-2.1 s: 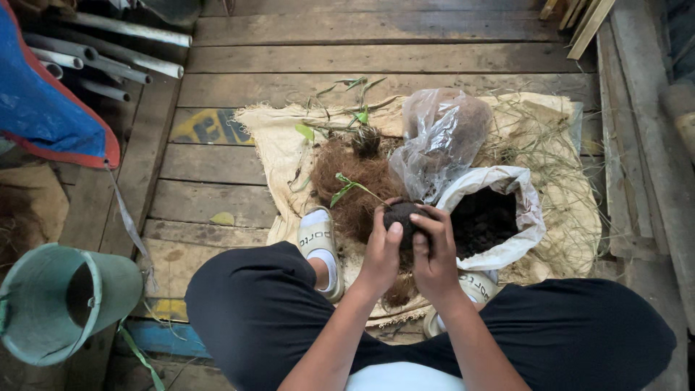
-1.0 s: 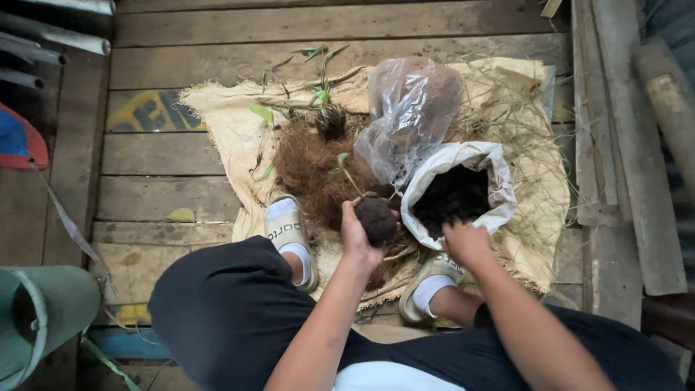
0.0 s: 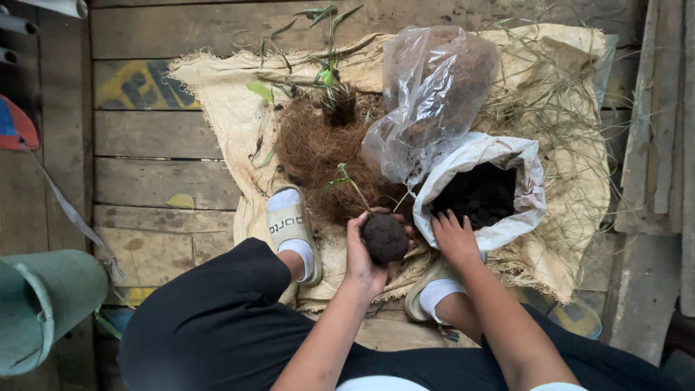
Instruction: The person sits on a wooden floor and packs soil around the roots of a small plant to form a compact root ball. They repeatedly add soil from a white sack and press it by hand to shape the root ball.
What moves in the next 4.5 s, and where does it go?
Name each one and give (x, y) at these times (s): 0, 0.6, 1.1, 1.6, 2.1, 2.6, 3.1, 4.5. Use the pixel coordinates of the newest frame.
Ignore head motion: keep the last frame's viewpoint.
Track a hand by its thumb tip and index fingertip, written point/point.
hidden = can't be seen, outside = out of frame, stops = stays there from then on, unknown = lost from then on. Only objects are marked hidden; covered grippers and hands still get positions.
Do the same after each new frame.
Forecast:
soil root ball with small plant: (384, 238) (388, 239) (386, 235) (387, 240) (384, 246) (386, 256) (380, 265) (362, 263)
left hand: (362, 214)/(385, 211) (366, 214)/(388, 211) (364, 212)/(385, 209) (368, 215)/(388, 214) (362, 222)/(386, 218) (362, 231)/(387, 226) (354, 239)/(381, 234) (334, 242)/(357, 234)
right hand: (440, 232)/(435, 215) (463, 209)/(475, 188) (447, 222)/(463, 194) (451, 214)/(460, 201) (483, 190)/(478, 193) (488, 184)/(477, 195) (492, 184)/(480, 191) (472, 200)/(485, 188)

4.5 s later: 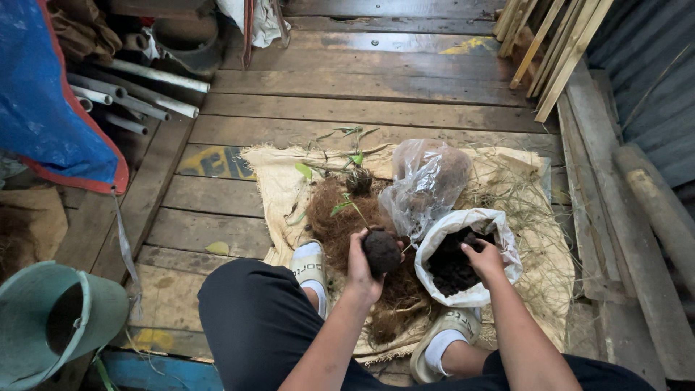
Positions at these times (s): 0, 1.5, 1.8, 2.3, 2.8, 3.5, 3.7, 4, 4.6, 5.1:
handful of dark soil: (472, 245) (467, 244) (461, 248) (469, 244) (476, 243) (458, 249) (460, 251) (461, 252) (475, 243) (468, 237)
left hand: (363, 232)/(380, 230) (365, 230)/(382, 230) (366, 231)/(382, 231) (368, 231)/(385, 232) (358, 229)/(382, 231) (348, 227)/(374, 227) stops
right hand: (460, 244)/(470, 239) (456, 237)/(462, 238) (451, 239)/(451, 235) (458, 231)/(460, 232) (475, 222)/(468, 233) (447, 243)/(462, 242) (444, 245)/(460, 247) (452, 241)/(459, 246) (469, 229)/(473, 237) (475, 217)/(467, 235)

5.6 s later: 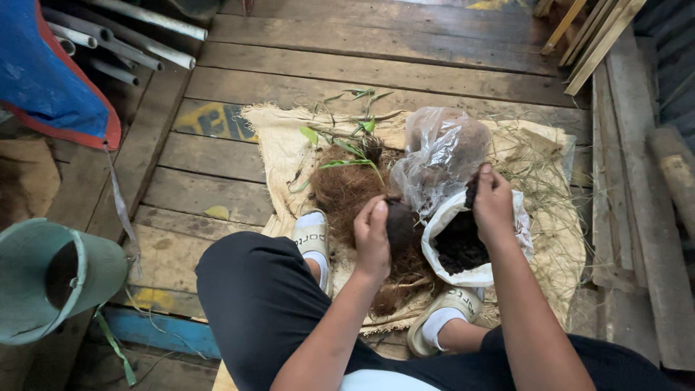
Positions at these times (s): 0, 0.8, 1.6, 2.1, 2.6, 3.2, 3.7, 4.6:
soil root ball with small plant: (395, 225) (397, 225) (387, 220) (384, 212) (384, 216) (384, 211) (393, 205) (376, 214)
handful of dark soil: (475, 192) (467, 213) (451, 222) (424, 234) (411, 238) (410, 243) (421, 233) (431, 227)
left hand: (382, 202)/(395, 201) (390, 203)/(398, 202) (356, 194)/(388, 196) (358, 192)/(388, 190) (364, 196)/(391, 198) (363, 191)/(378, 193) (362, 191)/(392, 184) (356, 187)/(375, 190)
right hand: (487, 165)/(471, 182) (488, 186)/(467, 206) (480, 194)/(442, 212) (420, 220)/(412, 228) (397, 238)/(398, 237) (395, 244)/(394, 242) (407, 233)/(403, 231) (414, 225)/(415, 229)

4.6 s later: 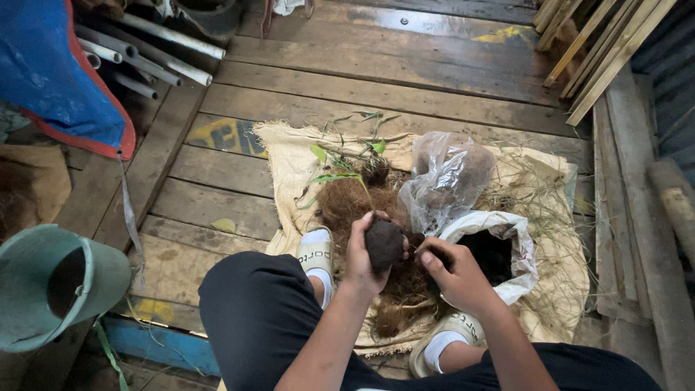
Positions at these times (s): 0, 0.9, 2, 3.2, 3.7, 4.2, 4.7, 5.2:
soil root ball with small plant: (383, 242) (379, 242) (396, 249) (401, 258) (389, 262) (388, 254) (395, 255) (395, 254)
handful of dark soil: (439, 258) (458, 254) (516, 239) (457, 252) (458, 262) (448, 264) (444, 259) (420, 267)
left hand: (365, 214)/(383, 218) (337, 216)/(380, 218) (365, 224)/(395, 227) (370, 224)/(400, 232) (344, 229)/(390, 234) (345, 225)/(384, 229) (358, 233)/(398, 226) (362, 235)/(389, 231)
right hand: (422, 256)/(422, 259) (452, 237)/(445, 239) (507, 237)/(511, 223) (463, 247)/(457, 228) (467, 262)/(462, 234) (455, 268)/(454, 246) (451, 262)/(456, 240) (407, 273)/(410, 253)

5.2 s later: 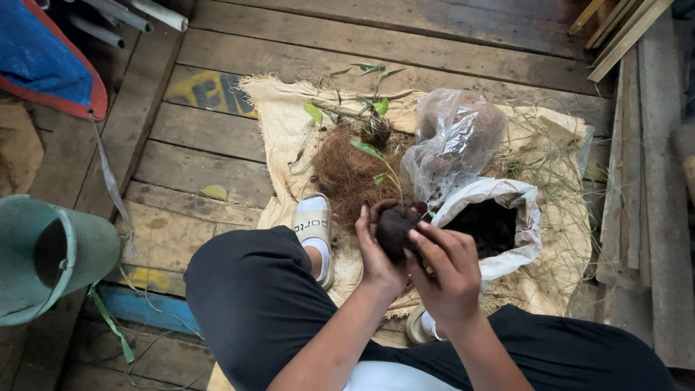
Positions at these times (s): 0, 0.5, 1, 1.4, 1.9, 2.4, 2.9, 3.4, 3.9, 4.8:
soil root ball with small plant: (397, 230) (394, 232) (400, 234) (405, 235) (418, 244) (436, 237) (441, 238) (445, 236) (444, 236) (491, 253)
left hand: (361, 207)/(391, 203) (368, 214)/(388, 213) (389, 211)/(395, 210) (376, 207)/(396, 208) (386, 217)/(405, 211) (460, 258)/(432, 211) (434, 244)/(432, 208) (456, 258)/(436, 211) (464, 263)/(436, 211) (521, 288)/(492, 216)
right hand: (411, 251)/(415, 231) (401, 258)/(401, 233) (396, 266)/(406, 233) (448, 251)/(447, 218) (451, 239)/(426, 217) (469, 233)/(443, 218) (478, 244)/(445, 218) (472, 239)/(457, 215) (474, 247)/(453, 212) (562, 280)/(559, 204)

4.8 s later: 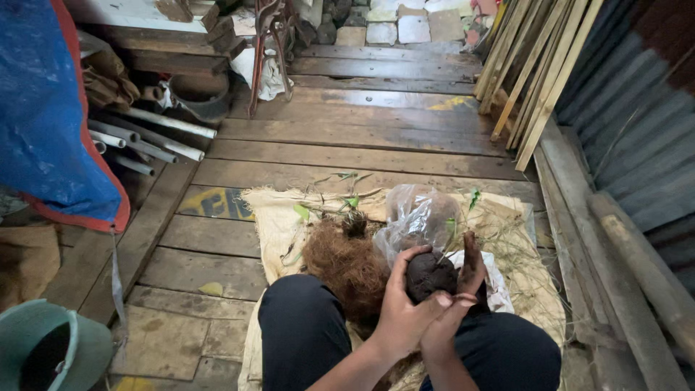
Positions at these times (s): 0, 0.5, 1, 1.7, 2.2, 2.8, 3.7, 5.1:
soil root ball with small plant: (431, 278) (410, 257) (411, 218) (403, 184) (392, 186) (403, 203) (406, 201) (373, 204)
left hand: (448, 294)/(429, 253) (411, 265)/(404, 235) (403, 220)/(398, 193) (389, 190)/(387, 159) (391, 192)/(382, 164) (407, 222)/(393, 188) (401, 223)/(393, 187) (370, 203)/(368, 187)
right hand: (475, 287)/(474, 241) (439, 264)/(442, 218) (439, 215)/(431, 177) (438, 182)/(407, 170) (422, 177)/(401, 164) (441, 186)/(398, 181) (445, 195)/(413, 182) (380, 220)/(389, 199)

